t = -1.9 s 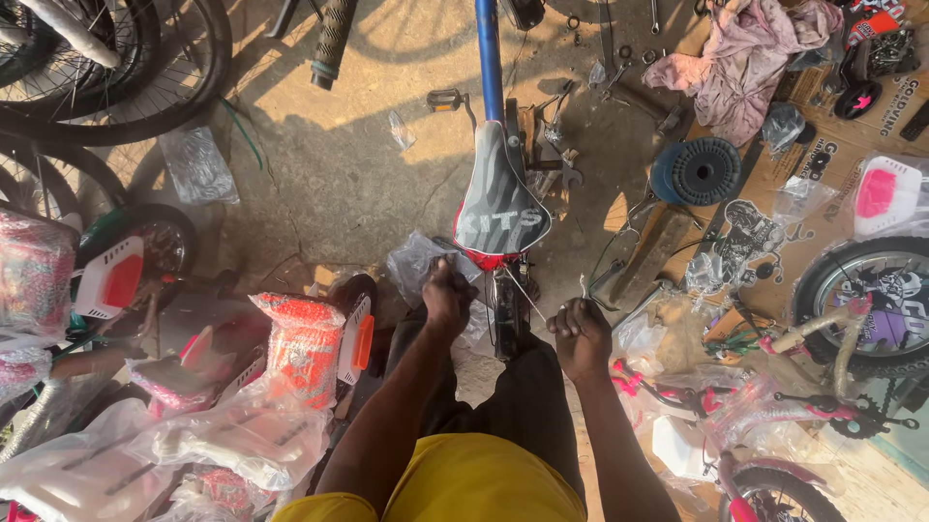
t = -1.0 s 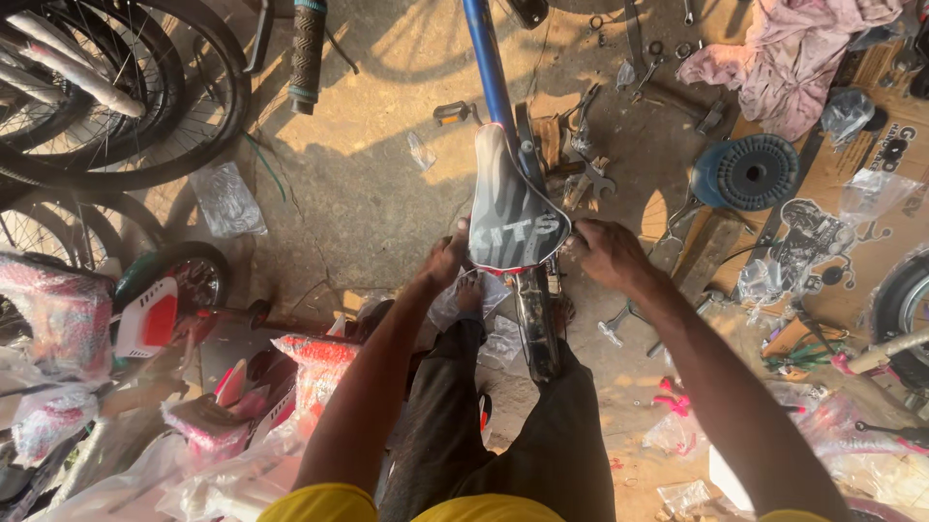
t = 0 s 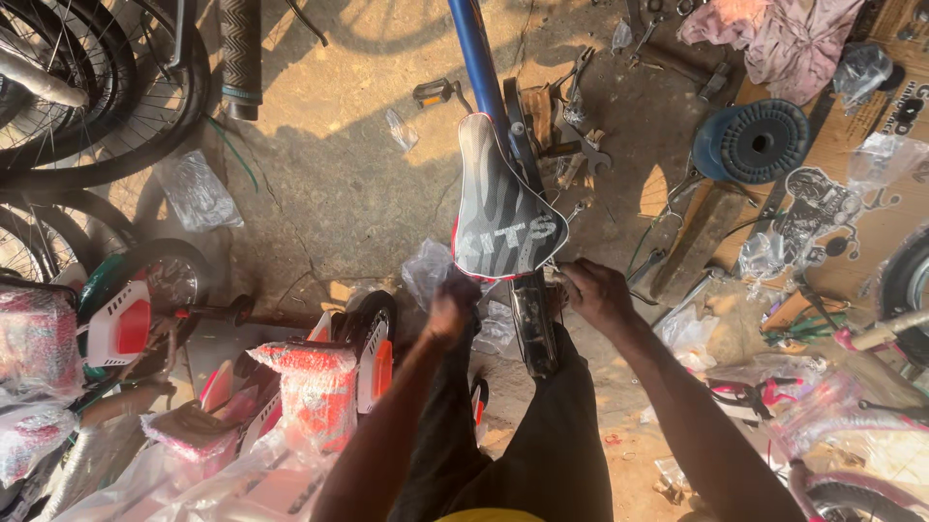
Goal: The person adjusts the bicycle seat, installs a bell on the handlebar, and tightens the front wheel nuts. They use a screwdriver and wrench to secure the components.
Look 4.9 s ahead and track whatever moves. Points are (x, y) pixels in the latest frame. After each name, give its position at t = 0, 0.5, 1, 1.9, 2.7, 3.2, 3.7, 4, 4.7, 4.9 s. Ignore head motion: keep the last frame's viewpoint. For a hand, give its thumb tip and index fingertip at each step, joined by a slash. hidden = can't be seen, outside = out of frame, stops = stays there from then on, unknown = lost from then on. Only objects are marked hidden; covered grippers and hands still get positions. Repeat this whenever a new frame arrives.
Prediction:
blue bicycle with grey saddle: (493, 110) (493, 110) (493, 110) (493, 110) (471, 74) (446, 55) (465, 99) stops
thin white drawstring: (556, 268) (512, 294) (512, 293) (500, 288) (456, 162) (424, 74) hidden hidden hidden hidden
left hand: (490, 276)/(492, 279) (524, 299)/(529, 284) (522, 311)/(530, 293) (513, 307)/(520, 293) (473, 190)/(466, 193) (466, 148)/(471, 123) (466, 132)/(462, 152) (468, 133)/(474, 145) (438, 120)/(461, 119) (468, 117)/(484, 121)
right hand: (557, 276)/(558, 266) (518, 325)/(516, 310) (506, 283)/(512, 274) (510, 268)/(510, 261) (512, 78)/(515, 70) (399, 61)/(409, 64) (469, 140)/(467, 148) (475, 140)/(476, 154) (475, 126)/(472, 137) (475, 116)/(470, 119)

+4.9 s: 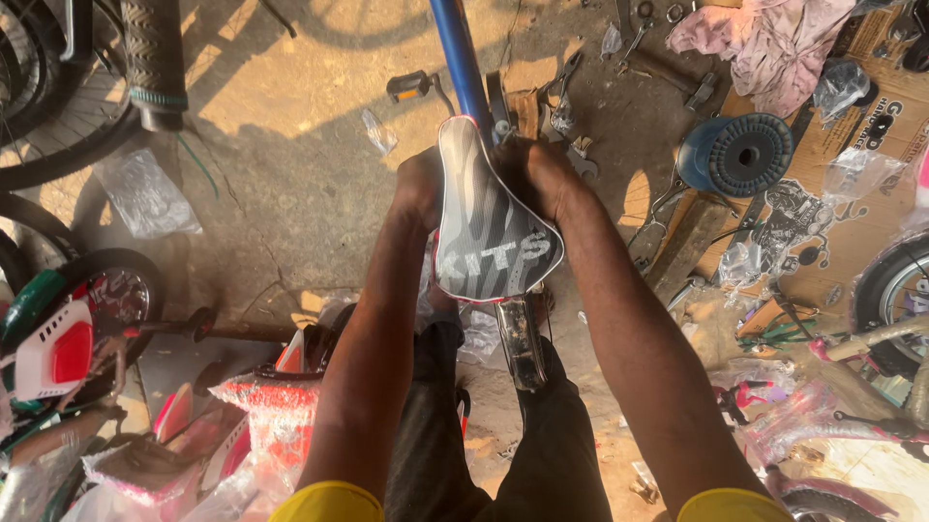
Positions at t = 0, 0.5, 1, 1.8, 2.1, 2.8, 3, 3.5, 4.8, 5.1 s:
blue bicycle with grey saddle: (476, 109) (473, 114) (480, 127) (491, 134) (485, 128) (459, 121) (466, 103) (470, 125) stops
left hand: (473, 130)/(491, 133) (367, 145)/(384, 153) (453, 241)/(476, 218) (521, 263)/(502, 245) (524, 277)/(502, 229) (499, 186)/(501, 184) (479, 168)/(486, 174) (472, 169)/(470, 177) (492, 193)/(512, 199) (505, 204)/(505, 202)
right hand: (481, 128)/(474, 131) (525, 103)/(516, 112) (534, 245)/(532, 230) (499, 261)/(506, 244) (498, 265)/(502, 241) (442, 137)/(441, 148) (440, 118)/(450, 119) (466, 174)/(462, 179) (476, 161)/(473, 167) (472, 166)/(470, 173)

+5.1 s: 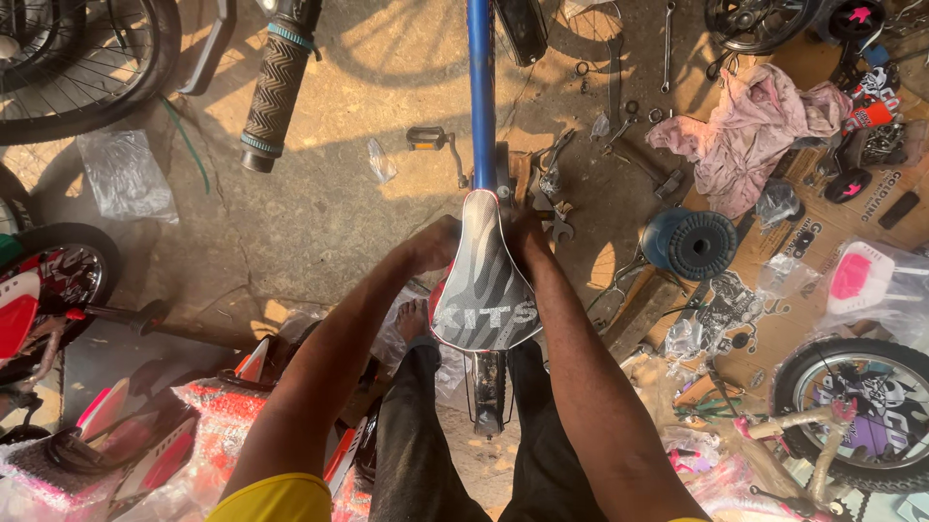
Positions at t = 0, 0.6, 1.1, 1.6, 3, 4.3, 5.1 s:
left hand: (499, 248)/(499, 247) (491, 260)/(499, 253) (493, 255)/(495, 252) (472, 267)/(477, 263) (480, 239)/(488, 246) (489, 233)/(495, 244) (507, 249)/(510, 233)
right hand: (474, 210)/(470, 215) (482, 228)/(473, 230) (484, 233)/(484, 237) (510, 261)/(502, 254) (484, 239)/(484, 252) (483, 238)/(489, 255) (494, 251)/(493, 257)

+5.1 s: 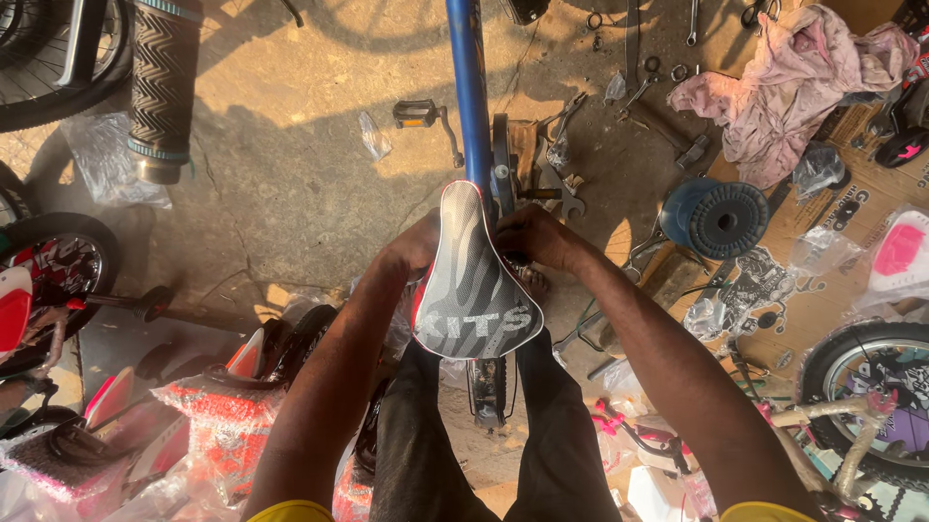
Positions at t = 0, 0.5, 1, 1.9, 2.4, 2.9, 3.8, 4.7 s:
blue bicycle with grey saddle: (478, 167) (482, 177) (485, 186) (489, 165) (469, 146) (453, 152) (495, 193) (445, 317)
left hand: (495, 241)/(501, 220) (497, 237)/(501, 214) (486, 229)/(491, 219) (518, 270)/(437, 238) (516, 272)/(438, 235) (510, 271)/(435, 235) (525, 332)/(445, 319) (474, 375)/(406, 414)
right hand: (482, 242)/(481, 249) (484, 230)/(483, 236) (484, 222)/(483, 227) (514, 258)/(508, 262) outside outside (799, 22)/outside outside

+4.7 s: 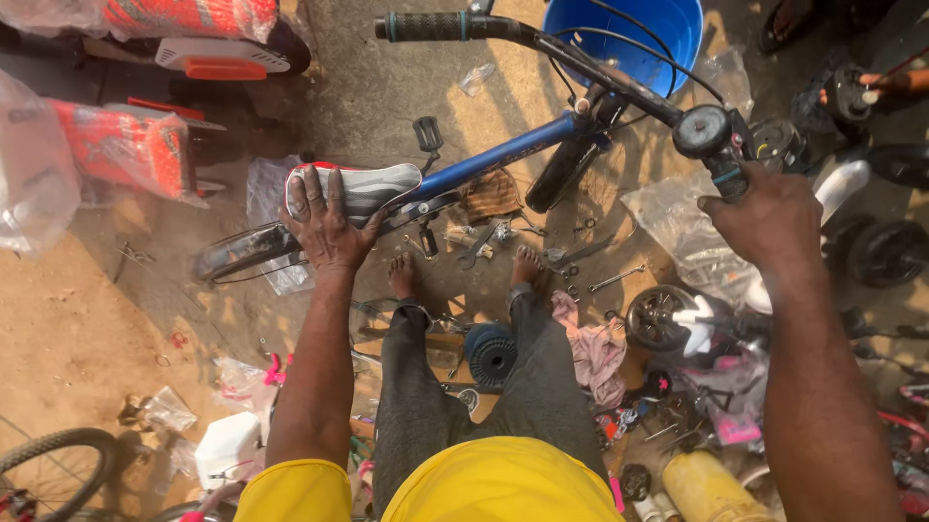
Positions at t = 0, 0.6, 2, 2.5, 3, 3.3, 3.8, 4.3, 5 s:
blue bicycle with grey saddle: (464, 171) (457, 180) (436, 186) (439, 150) (440, 130) (437, 141) (444, 137) (437, 137) (429, 176)
black bicycle bell: hidden hidden hidden (494, 202) (449, 145) (453, 144) (461, 141) (468, 139) (466, 218)
small clear plastic wrapper: hidden hidden hidden (490, 214) hidden hidden hidden (467, 143) (467, 224)
left hand: (388, 212)/(335, 167) (441, 208)/(386, 187) (379, 198)/(354, 187) (430, 234)/(405, 230) (428, 222)/(417, 223) (426, 227)/(418, 227) (426, 226)/(419, 225) (471, 225)/(459, 217) (477, 228)/(465, 202)
right hand: (700, 205)/(737, 178) (709, 256)/(706, 255) (490, 235)/(480, 232) (486, 183)/(479, 181) (432, 149)/(428, 143) (437, 143)/(429, 137) (443, 126)/(436, 125) (464, 109)/(453, 113) (481, 218)/(467, 213)

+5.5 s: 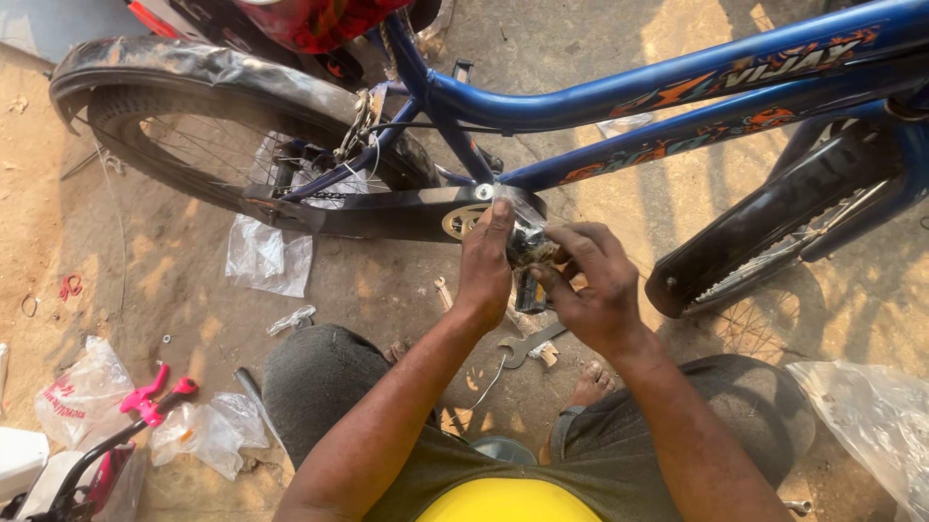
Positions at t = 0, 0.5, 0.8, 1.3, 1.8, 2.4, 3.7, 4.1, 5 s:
black bicycle bell: (528, 244) (523, 247) (505, 236) (477, 213) (521, 260) (491, 255) (559, 221) (553, 235) (552, 217)
small clear plastic wrapper: (523, 225) (523, 231) (523, 238) (508, 233) (524, 257) (424, 271) hidden hidden hidden
left hand: (501, 204)/(527, 224) (504, 204)/(515, 230) (492, 197)/(499, 223) (495, 200)/(489, 219) (517, 223)/(495, 243) (420, 195)/(416, 185) (558, 275)/(534, 214) (550, 289)/(530, 210) (547, 267)/(527, 203)
right hand: (541, 260)/(551, 232) (540, 244)/(548, 233) (567, 226)/(570, 233) (587, 210)/(558, 215) (550, 205)/(496, 215) (514, 233)/(484, 226) (573, 246)/(550, 240) (560, 260)/(536, 245) (561, 248)/(539, 231)

